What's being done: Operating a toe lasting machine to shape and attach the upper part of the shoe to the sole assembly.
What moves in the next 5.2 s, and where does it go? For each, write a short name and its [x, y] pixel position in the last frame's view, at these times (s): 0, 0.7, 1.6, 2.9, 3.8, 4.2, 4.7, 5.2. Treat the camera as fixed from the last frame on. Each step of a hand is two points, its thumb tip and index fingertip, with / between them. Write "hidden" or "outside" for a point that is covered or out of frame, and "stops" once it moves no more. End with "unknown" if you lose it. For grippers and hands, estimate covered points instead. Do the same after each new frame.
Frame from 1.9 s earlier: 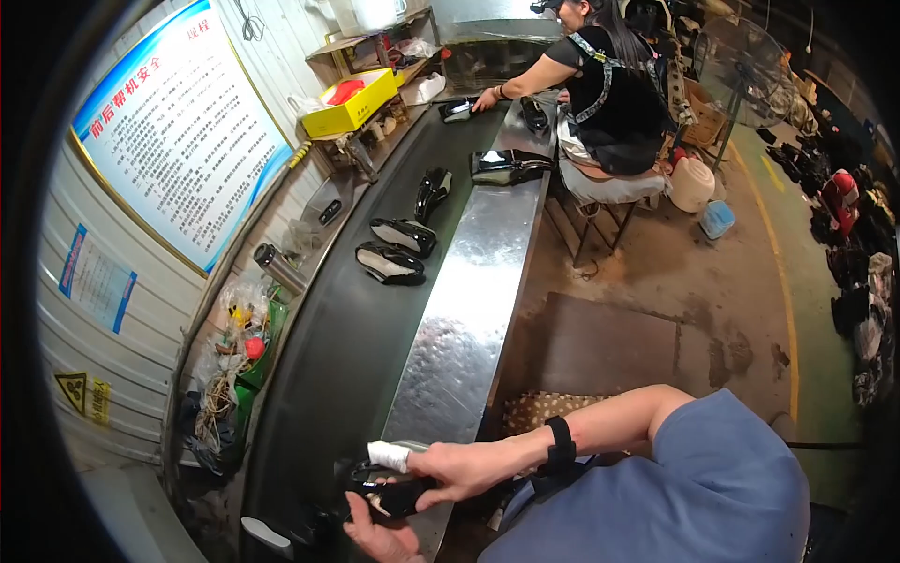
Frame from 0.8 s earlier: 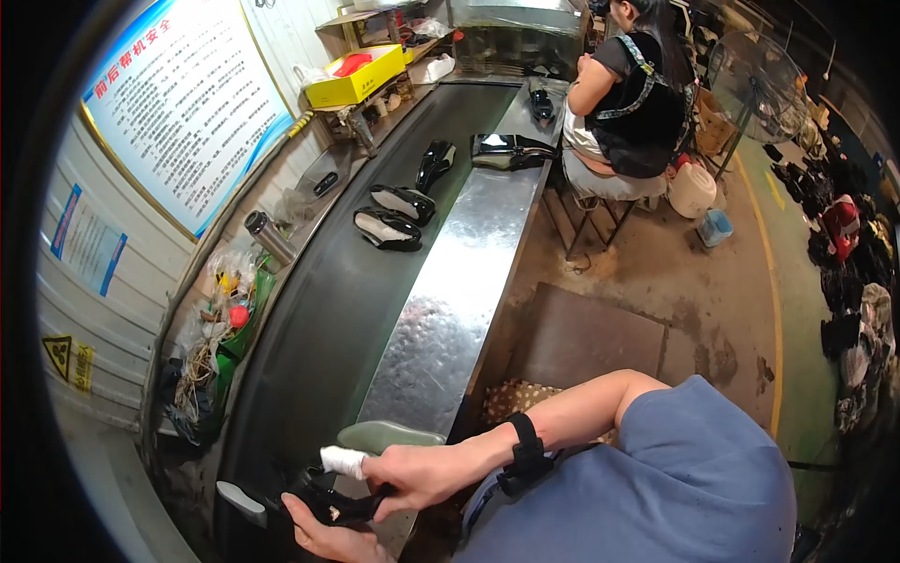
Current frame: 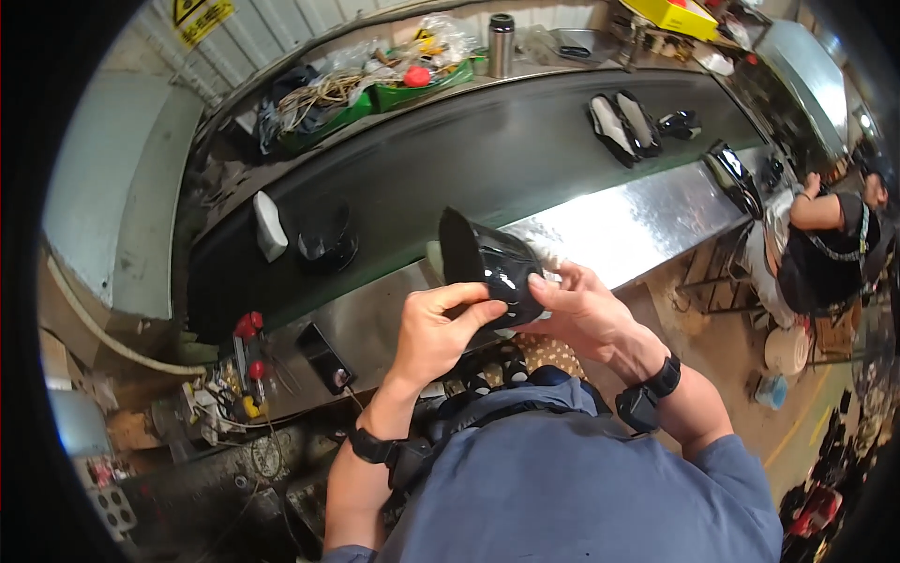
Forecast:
black patent shoe upper: [489, 267] [456, 301] [439, 316] outside outside outside stops
green shoe last: [437, 259] [477, 343] [464, 350] outside outside outside stops
left hand: [498, 309]/[494, 298] [426, 251]/[424, 252] [437, 280]/[420, 284] outside outside outside stops
right hand: [536, 275]/[523, 264] [500, 368]/[481, 347] [504, 371]/[501, 316] outside outside outside outside outside

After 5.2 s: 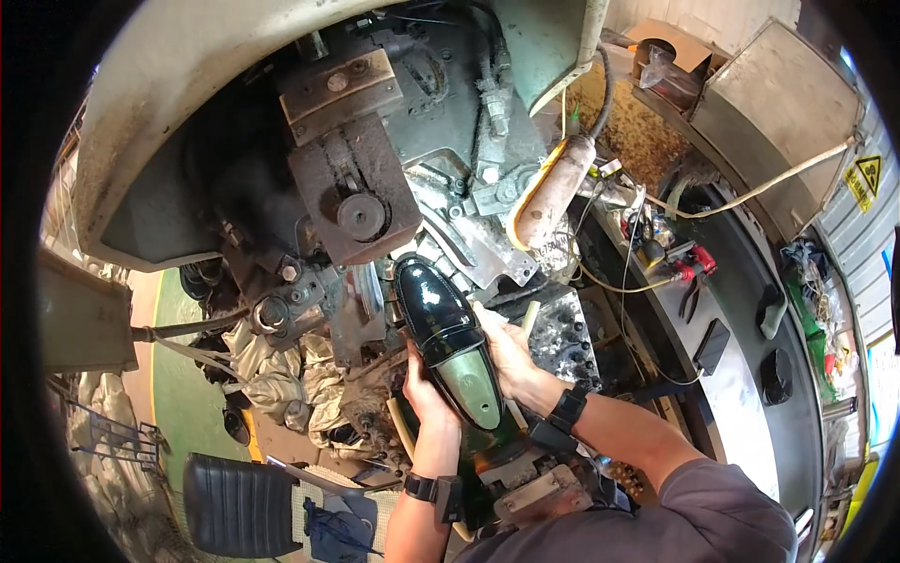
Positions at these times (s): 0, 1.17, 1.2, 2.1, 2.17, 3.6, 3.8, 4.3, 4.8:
black patent shoe upper: [436, 310] [423, 288] [423, 288] hidden hidden hidden hidden hidden hidden
green shoe last: [470, 384] [455, 354] [455, 354] hidden hidden hidden hidden hidden hidden
black patent shoe upper: [775, 376] [775, 376] [775, 376] [775, 376] [775, 376] [773, 499] [776, 499] [782, 489] [782, 471]
green shoe last: [772, 314] [772, 314] [772, 314] [772, 314] [772, 314] [778, 331] [775, 333] [782, 391] [785, 438]
left hand: [405, 345]/[430, 328] [385, 436]/[369, 425] [388, 432]/[376, 422] [653, 438]/[647, 428] [663, 433]/[659, 424] [776, 352]/[769, 329] [760, 353]/[765, 323] [767, 392]/[778, 393] [770, 468]/[774, 460]
right hand: [478, 307]/[465, 314] [647, 398]/[639, 394] [650, 402]/[642, 398] [740, 453]/[740, 446] [750, 443]/[750, 436] [744, 517]/[741, 520] [749, 516]/[746, 518] [769, 497]/[760, 500] [773, 484]/[774, 482]

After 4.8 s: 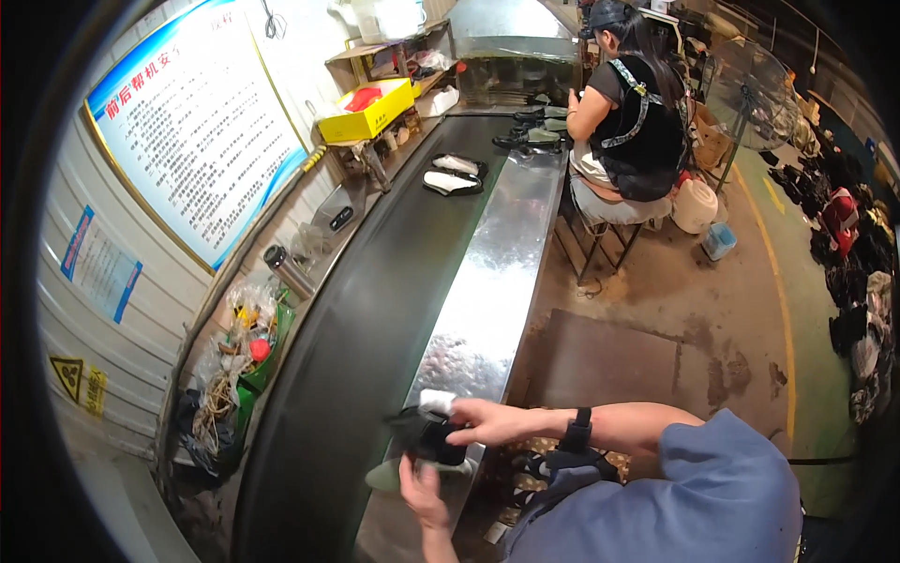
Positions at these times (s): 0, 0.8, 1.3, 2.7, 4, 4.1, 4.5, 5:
black patent shoe upper: [426, 434] [414, 522] [392, 509] [411, 473] [430, 559] outside outside hidden
green shoe last: [394, 476] [394, 476] [394, 476] [455, 471] [491, 532] [500, 560] outside hidden
left hand: [439, 467]/[421, 452] [361, 525]/[365, 507] [331, 532]/[354, 501] [373, 468]/[382, 471] [386, 557]/outside outside unknown
right hand: [452, 441]/[443, 423] [469, 517]/[437, 495] [432, 540]/[426, 517] [490, 489]/[466, 485] [423, 534]/[436, 518] outside/[427, 551] outside unknown

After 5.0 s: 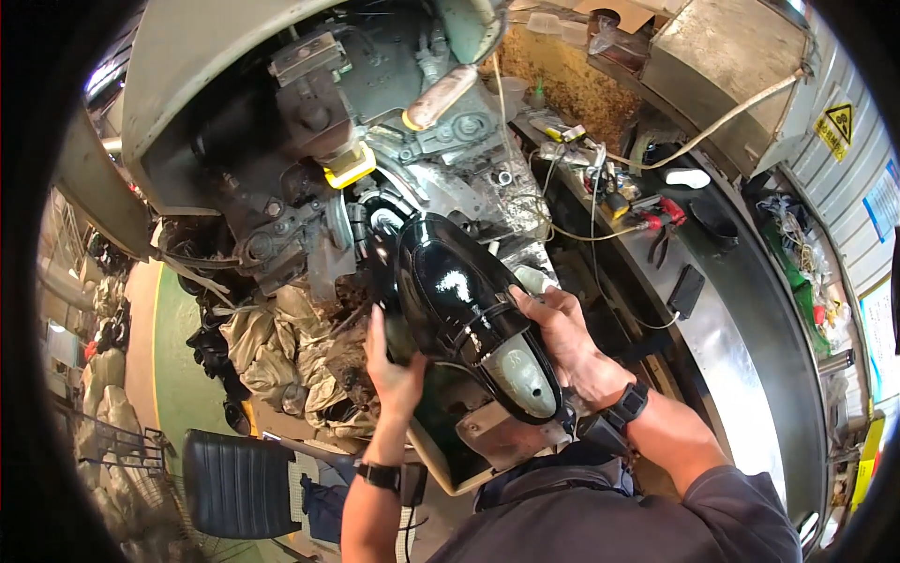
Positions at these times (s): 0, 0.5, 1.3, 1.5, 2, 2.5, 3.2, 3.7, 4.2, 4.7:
black patent shoe upper: [388, 289] hidden hidden hidden hidden hidden hidden hidden [370, 489] [612, 353]
green shoe last: hidden hidden hidden hidden hidden hidden hidden hidden [424, 508] [669, 376]
black patent shoe upper: [453, 289] [392, 255] [393, 246] [396, 249] [396, 249] [398, 258] stops
green shoe last: [517, 374] [431, 323] [427, 313] stops
left hand: [415, 348]/[377, 305] [371, 305]/[389, 298] [382, 298]/[397, 284] [385, 297]/[400, 284] [380, 298]/[401, 280] [366, 316]/[371, 311] [360, 387]/[348, 371] [480, 411]/[466, 389] [301, 477]/[312, 453] [485, 332]/[499, 313]
right hand: [515, 290]/[511, 290] [436, 265]/[437, 261] [436, 258]/[432, 257] [435, 254]/[429, 251] [434, 246]/[428, 254] [453, 261]/[453, 266] [574, 277]/[571, 278] [510, 297]/[525, 296] [488, 372]/[481, 347] [623, 413]/[611, 360]

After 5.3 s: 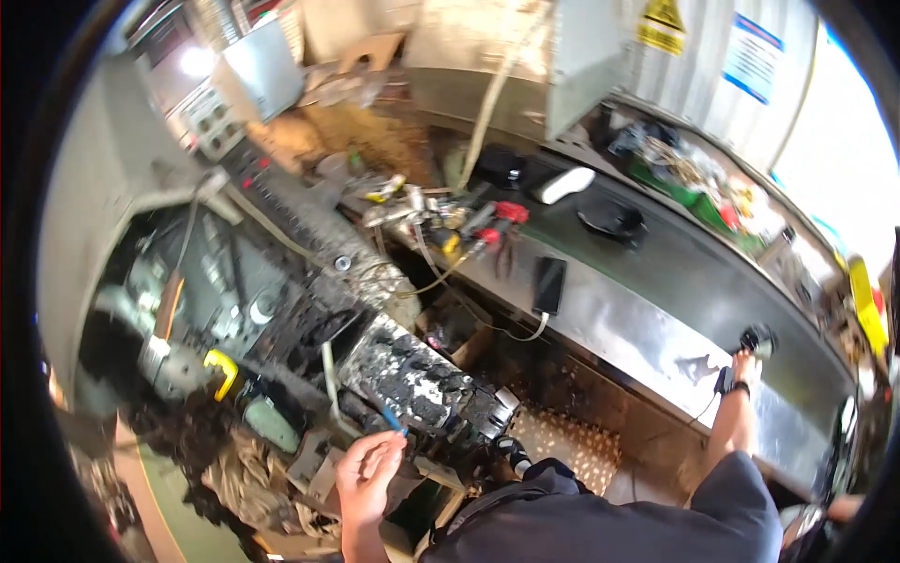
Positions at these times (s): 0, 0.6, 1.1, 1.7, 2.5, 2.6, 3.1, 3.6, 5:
black patent shoe upper: [757, 342] [795, 348] stops
green shoe last: [750, 342] hidden hidden hidden hidden [803, 326] stops
black patent shoe upper: [250, 394] [250, 394] [250, 394] [248, 394] [396, 393] [521, 358] [762, 345] [786, 330] [786, 330]
green shoe last: [271, 424] [271, 424] [271, 424] [264, 422] [384, 422] [503, 379] [770, 328] [785, 323] [785, 323]
black patent shoe upper: [610, 217] [610, 217] [610, 217] [610, 217] [610, 217] [610, 217] [610, 217] [630, 242] [694, 357]
green shoe last: [565, 184] [565, 184] [565, 184] [565, 184] [565, 184] [565, 184] [565, 184] [565, 184] [629, 256]
left hand: [397, 453]/[390, 434] [353, 507]/[350, 497] [327, 519]/[325, 510] [312, 500]/[310, 490] [330, 508]/[323, 495] [335, 488]/[334, 476] [549, 383]/[550, 376] [557, 347]/[555, 336] [617, 275]/[637, 267]
right hand: [754, 349]/[754, 344] [401, 343]/[390, 329] [292, 452]/[293, 410] [292, 443]/[284, 396] [469, 363]/[463, 351] [562, 353]/[564, 335] [766, 356]/[757, 356] [664, 259]/[666, 280] [708, 397]/[694, 388]

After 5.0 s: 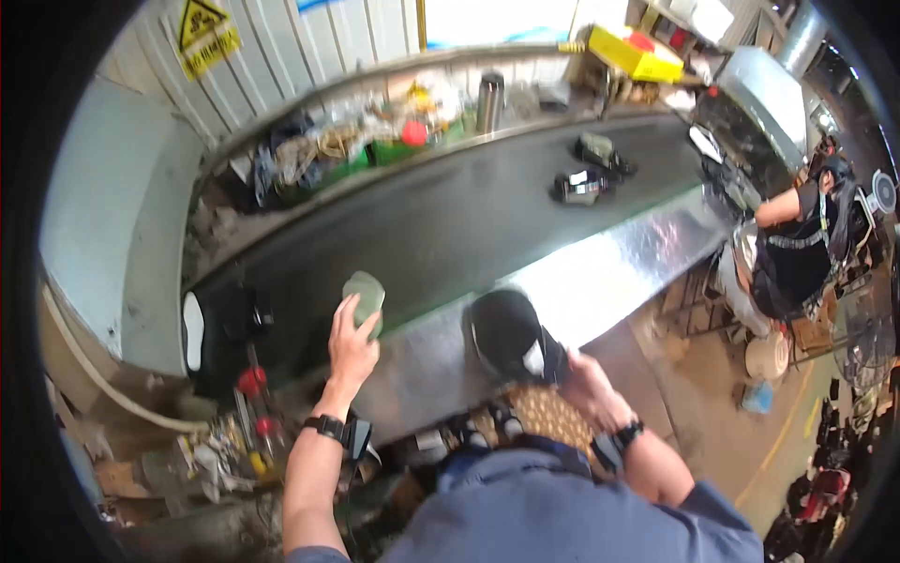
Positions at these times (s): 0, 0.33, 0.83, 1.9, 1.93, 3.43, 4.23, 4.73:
black patent shoe upper: [515, 335] [511, 319] [454, 372] [467, 395] [467, 398] outside outside outside
green shoe last: [363, 301] [449, 358] [491, 394] [509, 413] [513, 419] outside outside outside
left hand: [372, 341]/[377, 316] [500, 398]/[510, 387] [413, 341]/[418, 344] [432, 363]/[419, 374] [429, 366]/[417, 378] outside outside outside
right hand: [568, 348]/[545, 349] [567, 325]/[541, 328] [518, 427]/[499, 415] [517, 411]/[501, 365] [514, 403]/[499, 359] outside stops

